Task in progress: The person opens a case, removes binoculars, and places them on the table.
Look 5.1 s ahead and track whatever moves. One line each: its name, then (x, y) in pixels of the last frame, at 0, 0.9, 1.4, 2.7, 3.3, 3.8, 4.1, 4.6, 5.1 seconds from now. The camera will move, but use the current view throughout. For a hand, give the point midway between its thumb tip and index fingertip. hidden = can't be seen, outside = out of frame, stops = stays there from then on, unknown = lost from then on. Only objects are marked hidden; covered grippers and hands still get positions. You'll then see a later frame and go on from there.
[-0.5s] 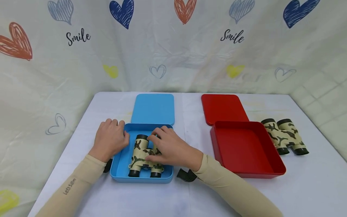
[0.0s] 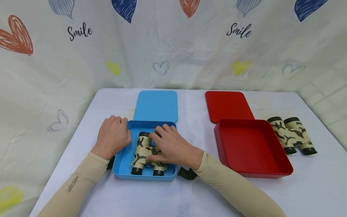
camouflage binoculars: (150, 154) (150, 154) (153, 154) (153, 153) (154, 152) (154, 151) (154, 149) (154, 148) (155, 145)
right hand: (152, 151) (153, 160) (153, 159) (149, 158) (149, 156) (150, 155) (150, 154) (150, 152) (151, 148)

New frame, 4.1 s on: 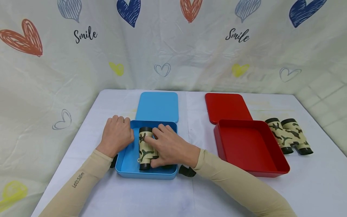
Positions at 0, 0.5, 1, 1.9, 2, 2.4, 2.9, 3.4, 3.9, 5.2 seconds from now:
camouflage binoculars: (156, 148) (156, 147) (157, 144) (164, 137) (165, 137) (170, 136) (177, 134) (185, 133) (193, 132) (197, 136)
right hand: (151, 152) (151, 150) (153, 147) (162, 141) (163, 141) (168, 140) (176, 138) (184, 137) (192, 136) (194, 139)

